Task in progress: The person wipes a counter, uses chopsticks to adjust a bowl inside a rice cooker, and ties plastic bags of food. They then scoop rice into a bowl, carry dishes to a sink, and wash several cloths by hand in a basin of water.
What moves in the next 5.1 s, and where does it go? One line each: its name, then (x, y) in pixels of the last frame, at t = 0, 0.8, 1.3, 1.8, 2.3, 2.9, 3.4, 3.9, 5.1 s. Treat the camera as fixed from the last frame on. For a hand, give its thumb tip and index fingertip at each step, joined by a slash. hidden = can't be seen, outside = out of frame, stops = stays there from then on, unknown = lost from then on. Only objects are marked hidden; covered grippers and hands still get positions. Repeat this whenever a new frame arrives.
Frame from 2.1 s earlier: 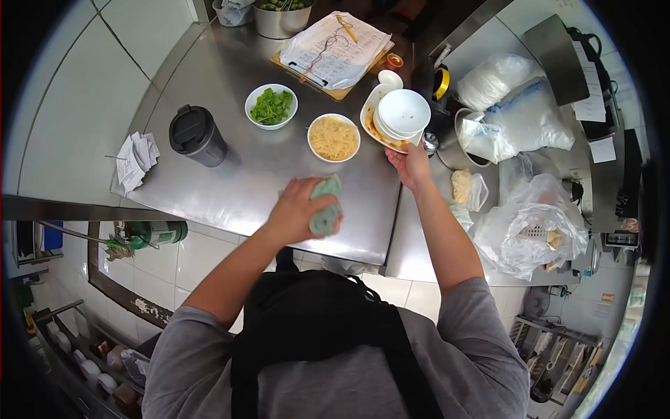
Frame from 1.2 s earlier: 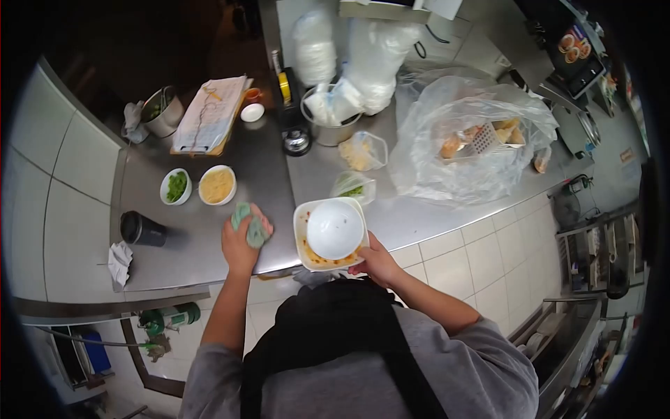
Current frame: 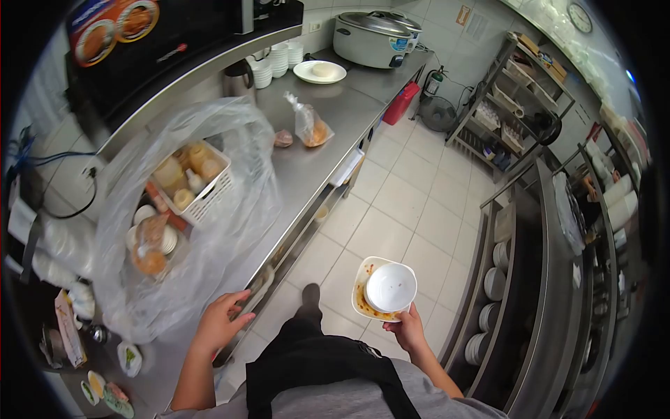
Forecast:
dirty square dish with stacked white bowls: (385, 289) (430, 122) (381, 80) (375, 75) stops
large round white plate: (319, 71) (319, 71) (321, 72) (333, 53) (359, 11) (370, 6) (365, 7) (357, 13) (391, 107)
mound of white rice: (325, 70) (325, 70) (323, 69) (333, 53) (368, 13) (380, 20) (388, 26) hidden hidden
large steel rice cooker lid: (374, 22) (374, 22) (374, 22) (376, 24) (381, 16) (390, 19) (393, 17) (381, 25) (378, 24)
left hand: (252, 312)/(247, 291) (345, 91)/(336, 92) (324, 78)/(319, 82) (338, 60)/(331, 62) (362, 4)/(354, 5) (373, 2)/(370, 4) outside (363, 10)/(357, 14) (406, 124)/(397, 129)
right hand: (397, 312)/(396, 295) (441, 135)/(438, 131) (393, 83)/(388, 80) (386, 12)/(381, 6) (390, 1)/outside (396, 4)/(391, 1) (398, 3)/(393, 0) (381, 7)/(375, 6) (371, 71)/(367, 75)

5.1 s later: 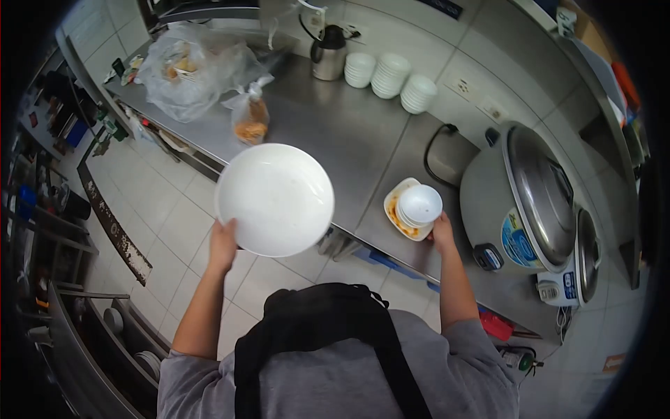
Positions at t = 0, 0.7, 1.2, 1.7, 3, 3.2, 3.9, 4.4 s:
green and pink cleaning cloths: hidden hidden (124, 77) (124, 77) (108, 90) (78, 109) (84, 116) (51, 122)
dirty square dish with stacked white bowls: (415, 208) (287, 182) (158, 195) (95, 186) (51, 152) (46, 154) (39, 148) (34, 144)
large round white plate: (275, 200) (272, 183) (152, 201) (93, 189) (50, 151) (45, 155) (39, 149) (34, 145)
left hand: (232, 217)/(233, 208) (235, 202)/(237, 194) (136, 232)/(138, 227) (83, 209)/(85, 207) (46, 157)/(47, 160) (42, 159)/(42, 162) (36, 153)/(36, 155) (32, 148)/(31, 150)
right hand: (435, 208)/(430, 207) (313, 158)/(307, 157) (154, 123)/(154, 120) (133, 138)/(137, 141) (104, 94)/(104, 86) (78, 110)/(80, 104) (80, 117)/(82, 113) (53, 123)/(53, 120)

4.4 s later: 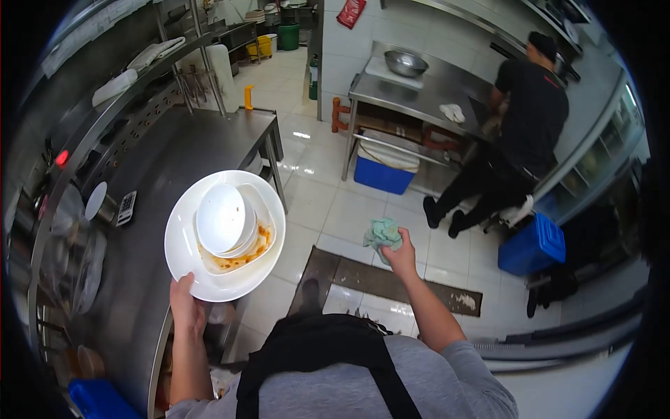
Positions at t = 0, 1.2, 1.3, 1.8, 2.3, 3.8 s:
green and pink cleaning cloths: (382, 236) (353, 70) (353, 70) hidden hidden hidden
dirty square dish with stacked white bowls: (231, 227) (281, 33) (278, 32) (266, 29) (263, 26) (327, 10)
large round white plate: (225, 236) (279, 37) (276, 35) (265, 31) (261, 27) (324, 10)
left hand: (191, 271)/(191, 256) (270, 41)/(267, 42) (267, 38)/(264, 40) (257, 34)/(256, 35) (254, 26)/(253, 28) (318, 9)/(320, 10)
right hand: (383, 248)/(397, 233) (355, 73)/(357, 70) (354, 72)/(356, 71) (343, 66)/(346, 71) (304, 48)/(307, 50) (312, 32)/(316, 36)

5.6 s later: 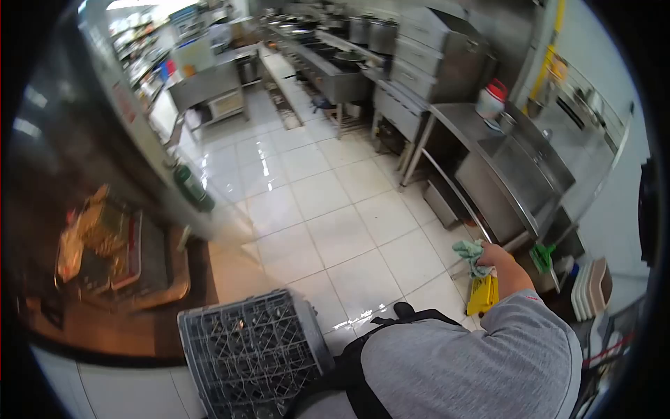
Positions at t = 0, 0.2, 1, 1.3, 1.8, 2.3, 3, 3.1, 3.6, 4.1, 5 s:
green and pink cleaning cloths: hidden (502, 254) (485, 148) (492, 128) (475, 123) (474, 124) (481, 130) (490, 136) (558, 267) (549, 289) hidden
small steel pot: (507, 123) (507, 123) (507, 123) (507, 123) (507, 123) (512, 122) (521, 119) (521, 119) hidden hidden hidden

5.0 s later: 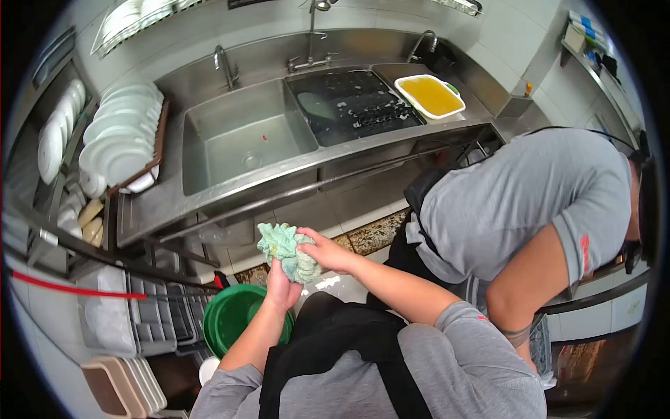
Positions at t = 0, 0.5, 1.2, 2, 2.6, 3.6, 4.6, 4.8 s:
green and pink cleaning cloths: (288, 251) (285, 150) (397, 86) (436, 92) (430, 103) (435, 95) stops
left hand: (277, 247)/(298, 235) (284, 158)/(288, 155) (399, 98)/(391, 85) (435, 88)/(423, 85) (423, 96)/(416, 97) (429, 90)/(429, 91) (426, 89)/(425, 95) (423, 92)/(421, 95)
right hand: (296, 246)/(292, 233) (288, 156)/(293, 137) (401, 86)/(401, 86) (444, 98)/(444, 93) (442, 96)/(442, 96) (432, 91)/(431, 93) (442, 83)/(439, 86) (442, 82)/(440, 86)

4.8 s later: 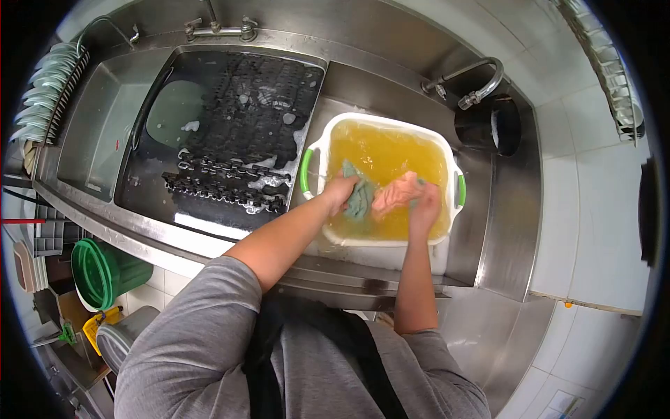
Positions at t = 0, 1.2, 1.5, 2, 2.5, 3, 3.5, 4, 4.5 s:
green and pink cleaning cloths: (377, 194) (371, 186) (370, 198) (412, 168) (394, 173) (388, 173) (401, 181) (398, 188) (367, 208)
left hand: (359, 174)/(361, 174) (364, 168)/(364, 180) (357, 206)/(347, 164) (410, 169)/(409, 139) (360, 208)/(359, 169) (384, 152)/(389, 143) (376, 166)/(375, 156) (393, 180)/(400, 168) (385, 249)/(385, 245)
right hand: (423, 182)/(416, 185) (371, 177)/(374, 173) (384, 183)/(385, 177) (450, 172)/(438, 156) (431, 159)/(418, 140) (413, 154)/(398, 144) (426, 162)/(411, 148) (401, 162)/(387, 155) (341, 194)/(348, 193)

